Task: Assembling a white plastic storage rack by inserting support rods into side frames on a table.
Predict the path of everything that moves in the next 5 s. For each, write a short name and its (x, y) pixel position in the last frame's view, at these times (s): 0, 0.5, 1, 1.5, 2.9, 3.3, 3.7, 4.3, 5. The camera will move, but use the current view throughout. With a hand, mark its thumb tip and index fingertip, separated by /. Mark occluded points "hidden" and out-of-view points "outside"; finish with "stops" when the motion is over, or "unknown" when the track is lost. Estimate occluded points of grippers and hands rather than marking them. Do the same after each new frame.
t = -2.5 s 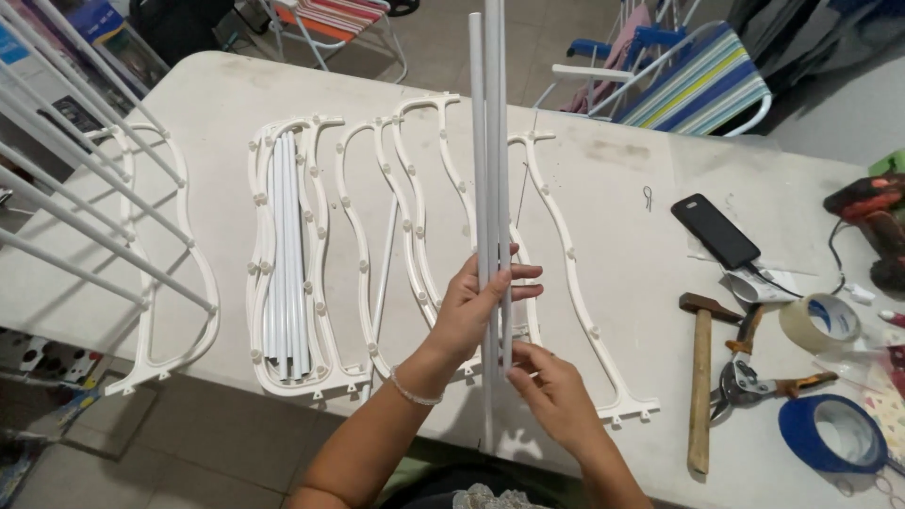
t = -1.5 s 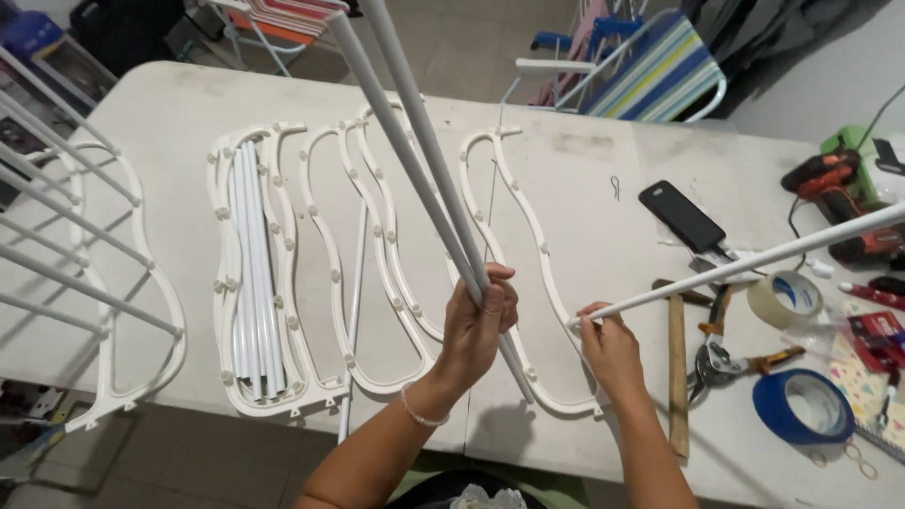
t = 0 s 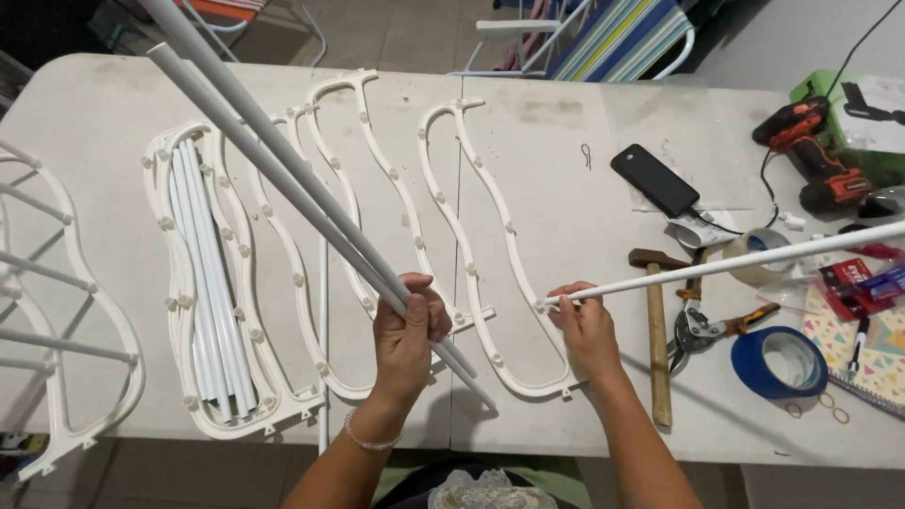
white support rod: (728, 264) (722, 165) (718, 152) (656, 127) (708, 139) stops
white support rod: (290, 195) (270, 210) (281, 214) (289, 212) (428, 277) (449, 312) (418, 323) (450, 188) (697, 337)
white support rod: (297, 177) (320, 179) (334, 184) (340, 186) (457, 188) (493, 219) (478, 231) (459, 192) (319, 192)
wavy white plastic side frame: (495, 254) (495, 254) (495, 254) (495, 254) (504, 247) (511, 240) (512, 236) (502, 241) (502, 241)
left hand: (410, 296)/(428, 280) (415, 295)/(435, 280) (421, 295)/(438, 282) (419, 294)/(438, 281) (465, 277)/(474, 285) (482, 286)/(483, 295) (460, 297)/(456, 309) (481, 271)/(502, 258) (429, 275)/(448, 247)
right hand: (560, 296)/(563, 295) (543, 297)/(546, 298) (550, 292)/(552, 293) (542, 290)/(549, 289) (506, 357)/(520, 336) (535, 345)/(536, 330) (536, 334)/(536, 321) (471, 364)/(462, 360) (554, 323)/(553, 324)

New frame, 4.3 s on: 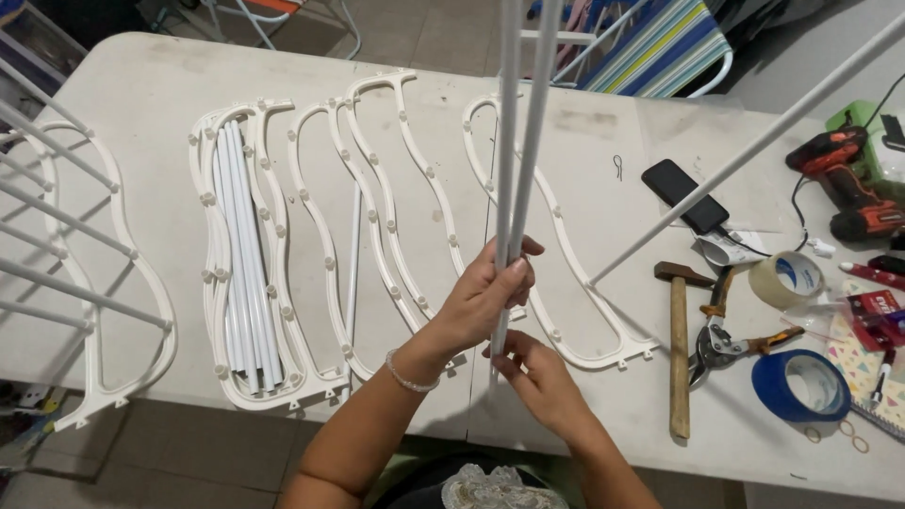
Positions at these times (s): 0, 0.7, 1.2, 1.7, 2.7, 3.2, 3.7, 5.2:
white support rod: (526, 170) (740, 338) (743, 310) (745, 193) (773, 176) stops
white support rod: (506, 184) (381, 173) (389, 177) (405, 170) (460, 113) (546, 89) (541, 89) (625, 53)
left hand: (521, 262)/(541, 251) (472, 261)/(491, 236) (473, 263)/(493, 239) (481, 260)/(499, 236) (510, 186)/(526, 185) (555, 153)/(541, 195) (553, 155)/(541, 197) (595, 145)/(571, 174)
right hand: (496, 355)/(487, 352) (580, 323)/(577, 324) (566, 326)/(557, 327) (562, 319)/(557, 327) (548, 332)/(555, 307) (542, 340)/(558, 321) (544, 342)/(557, 322) (539, 347)/(545, 327)

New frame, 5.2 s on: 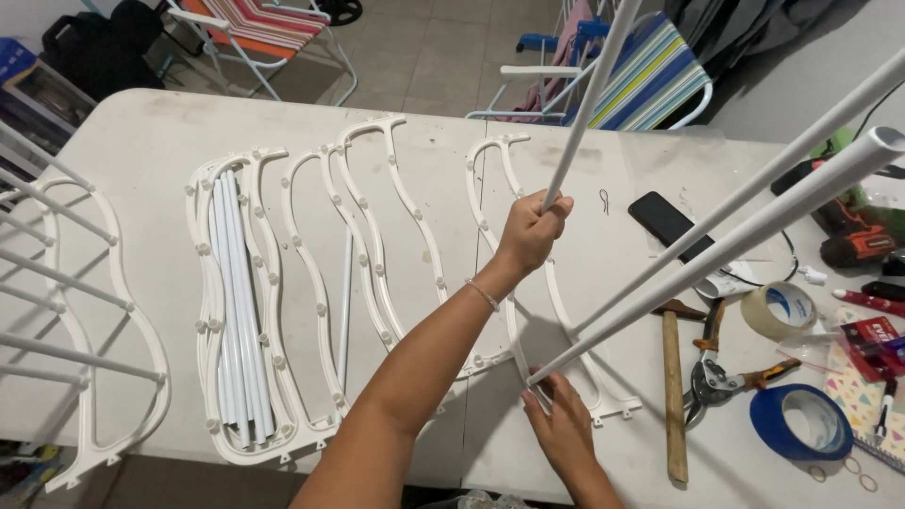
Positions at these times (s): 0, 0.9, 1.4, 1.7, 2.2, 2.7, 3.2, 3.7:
white support rod: (578, 127) (583, 140) (569, 167) (560, 186) stops
pair of white support rods: hidden hidden hidden hidden hidden (236, 281) (236, 266) (297, 215)
left hand: (567, 199)/(545, 227) (537, 256)/(535, 255) (532, 266)/(530, 261) (452, 326)/(451, 315) (288, 356)/(271, 344) (269, 343)/(255, 326) (258, 334)/(244, 324) (335, 331)/(346, 316)
right hand: (527, 395)/(533, 373) (524, 395)/(537, 370) (527, 394)/(535, 372) (528, 394)/(544, 364) (532, 395)/(538, 367) (520, 404)/(527, 371) (526, 404)/(534, 361) (655, 284)/(660, 265)

